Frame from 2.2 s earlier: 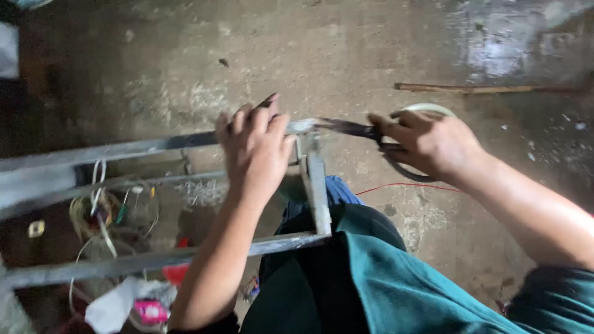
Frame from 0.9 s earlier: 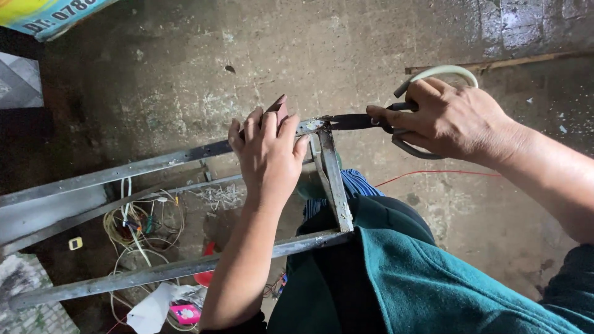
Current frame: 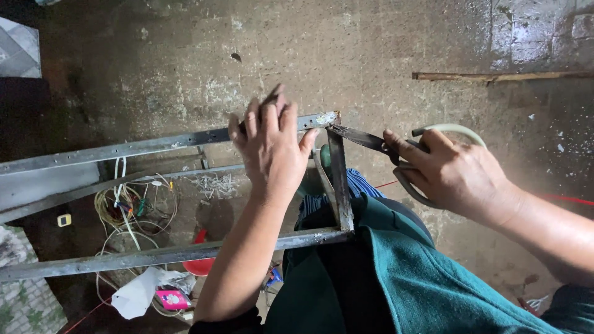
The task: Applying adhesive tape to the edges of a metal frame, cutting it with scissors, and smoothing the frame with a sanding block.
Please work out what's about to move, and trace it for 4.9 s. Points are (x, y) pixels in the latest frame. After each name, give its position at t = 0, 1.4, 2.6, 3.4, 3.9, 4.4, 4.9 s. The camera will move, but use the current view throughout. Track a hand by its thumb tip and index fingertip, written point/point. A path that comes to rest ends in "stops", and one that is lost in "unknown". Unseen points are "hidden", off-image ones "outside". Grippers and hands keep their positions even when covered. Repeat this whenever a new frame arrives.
large scissors with pale handles: (394, 152) (389, 159) (368, 139) (415, 153) (402, 148) (398, 144) (385, 144)
folded reddish-brown sandpaper: (276, 99) (278, 98) (281, 98) (324, 87) (293, 94) (267, 100) (267, 100)
left hand: (317, 131)/(290, 105) (318, 124)/(292, 114) (319, 127)/(291, 115) (326, 111)/(326, 110) (320, 105)/(321, 111) (303, 128)/(290, 116) (304, 125)/(292, 112)
right hand: (399, 170)/(387, 134) (389, 178)/(385, 140) (367, 151)/(363, 119) (406, 166)/(414, 138) (393, 158)/(399, 130) (407, 162)/(398, 131) (391, 163)/(382, 129)

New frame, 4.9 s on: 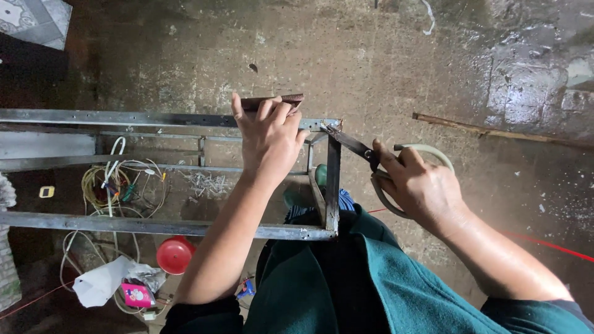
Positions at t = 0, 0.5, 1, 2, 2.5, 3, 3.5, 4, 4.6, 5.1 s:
large scissors with pale handles: (375, 160) (389, 160) (392, 186) (341, 181) (341, 198) (344, 178) (361, 182) (344, 175) (361, 196) (362, 188)
folded reddish-brown sandpaper: (277, 101) (279, 103) (285, 72) (136, 81) (135, 81) (137, 79) (136, 81) (134, 79) stops
left hand: (306, 130)/(297, 116) (305, 138)/(297, 118) (284, 77)/(275, 85) (150, 97)/(145, 89) (150, 98)/(143, 88) (150, 96)/(145, 87) (151, 98)/(144, 90) (150, 95)/(144, 87) (145, 93)/(146, 87) (145, 93)/(146, 87)
right hand: (378, 178)/(374, 145) (388, 175)/(381, 139) (387, 199)/(397, 167) (339, 204)/(354, 177) (340, 216)/(351, 186) (340, 200)/(356, 167) (348, 203)/(371, 173) (339, 195)/(358, 165) (346, 218)/(380, 186) (354, 207)/(382, 175)

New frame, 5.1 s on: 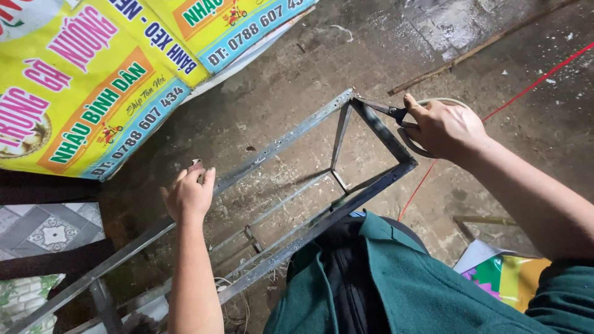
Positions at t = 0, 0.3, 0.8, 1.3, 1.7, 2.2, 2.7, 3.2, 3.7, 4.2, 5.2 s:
large scissors with pale handles: (400, 115) (397, 120) (400, 120) (422, 129) (417, 144) (413, 148) (414, 141) (451, 169) (452, 219) (451, 210) (453, 174)
folded reddish-brown sandpaper: (196, 169) (198, 170) (195, 169) (284, 129) (325, 111) (315, 113) (370, 119) (388, 135) (355, 154) (343, 198) (354, 195)
left hand: (210, 170)/(206, 172) (211, 171)/(204, 173) (211, 172)/(203, 169) (297, 150)/(307, 131) (326, 133)/(330, 119) (321, 136)/(323, 118) (361, 136)/(368, 133) (374, 147)/(379, 143) (353, 177)/(350, 167) (339, 219)/(342, 205) (373, 216)/(355, 204)
right hand: (407, 132)/(406, 96) (404, 140)/(404, 101) (409, 149)/(405, 100) (411, 147)/(427, 119) (413, 153)/(432, 126) (414, 159)/(422, 129) (411, 155)/(420, 132) (452, 175)/(445, 161) (451, 223)/(443, 211) (433, 244)/(449, 184) (456, 190)/(443, 164)

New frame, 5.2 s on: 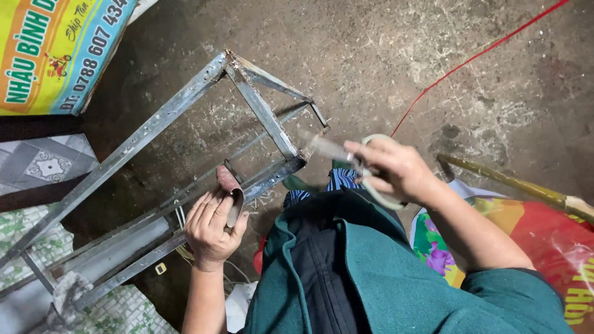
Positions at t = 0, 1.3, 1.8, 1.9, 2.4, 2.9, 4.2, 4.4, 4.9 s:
large scissors with pale handles: (357, 161) (362, 156) (357, 163) (357, 165) (358, 161) (367, 147) (293, 143) (293, 143) (296, 135)
left hand: (248, 214)/(233, 197) (244, 210)/(229, 192) (244, 209)/(228, 192) (243, 209)/(227, 192) (242, 209)/(227, 191) (243, 210)/(229, 192) (236, 204)/(227, 189) stops
right hand: (357, 181)/(348, 148) (366, 171)/(354, 146) (359, 186)/(344, 150) (359, 187)/(343, 149) (363, 181)/(348, 150) (375, 158)/(356, 129) (296, 146)/(281, 132) (296, 145)/(280, 131) (302, 146)/(283, 118)

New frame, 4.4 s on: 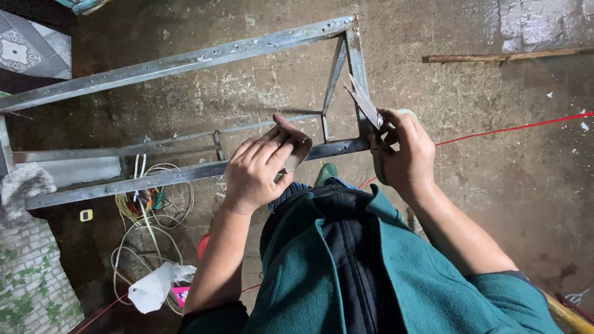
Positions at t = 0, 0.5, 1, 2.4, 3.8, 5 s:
large scissors with pale handles: (380, 127) (375, 122) (416, 160) (414, 173) (415, 172) (409, 172)
right hand: (376, 131)/(379, 110) (372, 135)/(375, 103) (406, 206)/(416, 145) (408, 192)/(415, 156) (403, 213)/(417, 149) (410, 192)/(411, 155)

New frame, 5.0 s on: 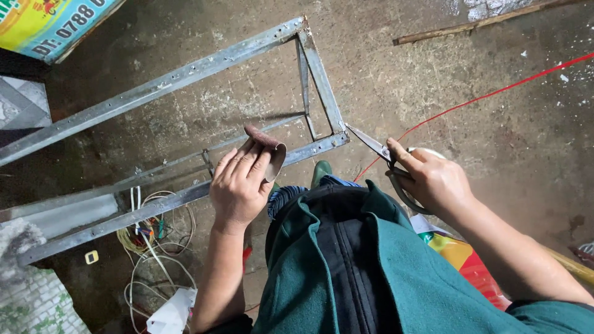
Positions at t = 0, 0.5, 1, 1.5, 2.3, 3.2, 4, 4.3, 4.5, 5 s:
large scissors with pale handles: (391, 158) (391, 149) (395, 135) (396, 143) (395, 132) (388, 157) (384, 167) (381, 174) (379, 177) (398, 167)
right hand: (397, 177)/(389, 141) (399, 182)/(388, 133) (409, 154)/(388, 120) (417, 152)/(385, 137) (415, 157)/(389, 121) (394, 182)/(389, 144) (387, 189)/(387, 153) (381, 196)/(387, 160) (379, 198)/(386, 163) (394, 180)/(394, 156)

